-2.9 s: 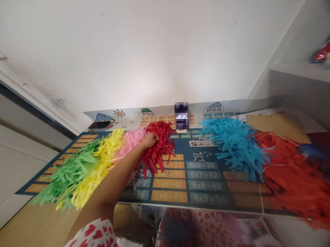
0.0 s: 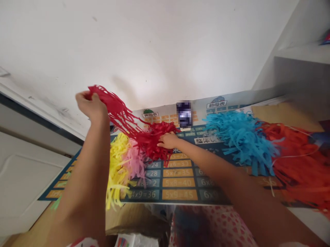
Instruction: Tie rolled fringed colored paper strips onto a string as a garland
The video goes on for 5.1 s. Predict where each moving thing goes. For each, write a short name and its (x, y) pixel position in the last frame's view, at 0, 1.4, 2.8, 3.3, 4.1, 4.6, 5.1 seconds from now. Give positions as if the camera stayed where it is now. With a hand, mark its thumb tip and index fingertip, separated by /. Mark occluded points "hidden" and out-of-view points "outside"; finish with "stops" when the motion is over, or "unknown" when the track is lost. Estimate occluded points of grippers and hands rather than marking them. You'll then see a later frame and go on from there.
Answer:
red fringed paper strip: (107, 103) (199, 179) (215, 185) (210, 182) (202, 178) stops
left hand: (97, 89)/(97, 88) (201, 197)/(206, 193) (201, 196)/(206, 195) (203, 193)/(206, 192) (191, 176)/(188, 180) (195, 179)/(193, 174) (193, 179)/(190, 187)
right hand: (158, 145)/(161, 144) (215, 182)/(209, 180) unknown

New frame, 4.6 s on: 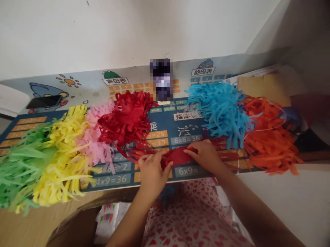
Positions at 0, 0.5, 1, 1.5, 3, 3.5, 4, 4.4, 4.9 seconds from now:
red fringed paper strip: (177, 156) (177, 158) (177, 157) (184, 155) (176, 157) (175, 155) (175, 155) (179, 154) (176, 157)
left hand: (169, 160)/(167, 155) (167, 160)/(164, 168) (167, 158)/(163, 165) (173, 167)/(174, 164) (166, 165)/(168, 162) (164, 158)/(163, 160) (165, 158)/(164, 155) (173, 164)/(173, 160) (165, 161)/(168, 161)
right hand: (184, 149)/(188, 152) (184, 150)/(188, 152) (184, 149)/(189, 152) (194, 147)/(196, 144) (188, 159)/(185, 158) (186, 150)/(191, 154) (186, 150)/(190, 150) (188, 156)/(189, 157) (186, 154)/(188, 155)

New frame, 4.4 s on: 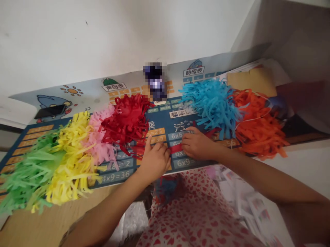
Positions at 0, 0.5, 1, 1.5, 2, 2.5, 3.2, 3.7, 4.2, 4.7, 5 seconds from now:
red fringed paper strip: (176, 148) (174, 151) (173, 149) (173, 150) (174, 150) (174, 149) (173, 150) (174, 150) (193, 186) (177, 188) (165, 174)
left hand: (171, 157)/(171, 154) (164, 156)/(167, 155) (161, 152)/(160, 154) (162, 151)/(161, 151) (167, 153)/(169, 152) (163, 155)/(167, 154) (162, 152)/(161, 154) (172, 156)/(173, 153) (176, 183)/(185, 181) (178, 177)/(181, 174) (162, 168)/(168, 168)
right hand: (184, 149)/(185, 150) (183, 148)/(185, 149) (185, 147)/(188, 147) (185, 146)/(187, 146) (183, 147)/(183, 150) (185, 147)/(184, 149) (185, 145)/(186, 146) (179, 149)/(181, 153) (184, 182)/(187, 183) (177, 172)/(179, 172) (183, 144)/(182, 146)

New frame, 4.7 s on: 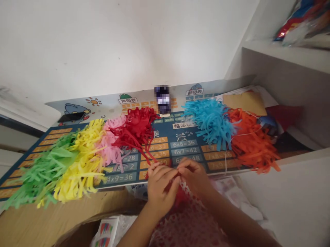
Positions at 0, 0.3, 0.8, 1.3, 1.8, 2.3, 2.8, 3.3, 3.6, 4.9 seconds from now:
red fringed paper strip: (176, 184) (166, 172) (160, 166) (167, 168) (167, 171) (169, 171) (168, 171) (171, 173) (169, 178) (161, 167)
left hand: (177, 175)/(180, 173) (164, 167)/(169, 168) (168, 166)/(173, 166) (174, 161)/(177, 163) (176, 165)/(177, 165) (178, 165)/(179, 167) (176, 166)/(177, 167) (178, 169)/(178, 169) (173, 164)/(175, 164) (165, 158)/(166, 158)
right hand: (177, 170)/(178, 171) (184, 149)/(182, 151) (187, 131)/(185, 131) (180, 159)/(179, 157) (181, 162)/(182, 163) (181, 164)/(182, 165) (179, 165)/(179, 164) (179, 166)/(181, 169) (178, 162)/(179, 163) (169, 156)/(166, 157)

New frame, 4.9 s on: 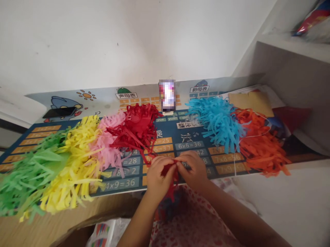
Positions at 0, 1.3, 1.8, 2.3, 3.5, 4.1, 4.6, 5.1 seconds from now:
red fringed paper strip: (170, 174) (185, 179) (187, 183) (173, 187) (178, 186) (163, 181) (158, 195) hidden
white string: (236, 145) (239, 137) (240, 135) (176, 167) (187, 171) hidden hidden hidden
left hand: (173, 164)/(175, 163) (185, 176)/(189, 176) (185, 176)/(186, 172) (171, 168)/(169, 169) (183, 180)/(183, 178) (185, 207)/(186, 204) (187, 213)/(186, 208) (109, 146)/(110, 148)
right hand: (179, 162)/(175, 162) (258, 112)/(255, 115) (276, 104)/(273, 110) (181, 174)/(184, 183) (202, 170)/(201, 175) unknown

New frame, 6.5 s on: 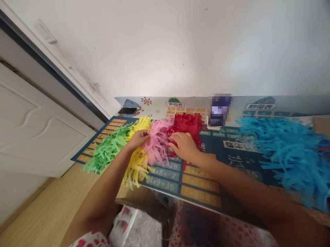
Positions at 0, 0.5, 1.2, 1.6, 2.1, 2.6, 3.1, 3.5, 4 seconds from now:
pink fringed paper strip: (158, 139) (158, 141) (161, 140) (160, 141) (160, 142) (158, 142) (154, 136) (113, 90) (138, 139)
left hand: (151, 138)/(151, 138) (151, 143)/(152, 143) (162, 140)/(159, 141) (157, 143)/(154, 145) (158, 144)/(155, 146) (152, 141)/(151, 143) (145, 126)/(145, 125) (88, 70)/(84, 68) (170, 137)/(171, 134)
right hand: (170, 143)/(168, 140) (162, 136)/(163, 139) (160, 143)/(160, 144) (161, 145)/(162, 146) (161, 145)/(162, 147) (163, 149)/(162, 148) (165, 156)/(162, 148) (165, 157)/(165, 150) (174, 162)/(165, 154)

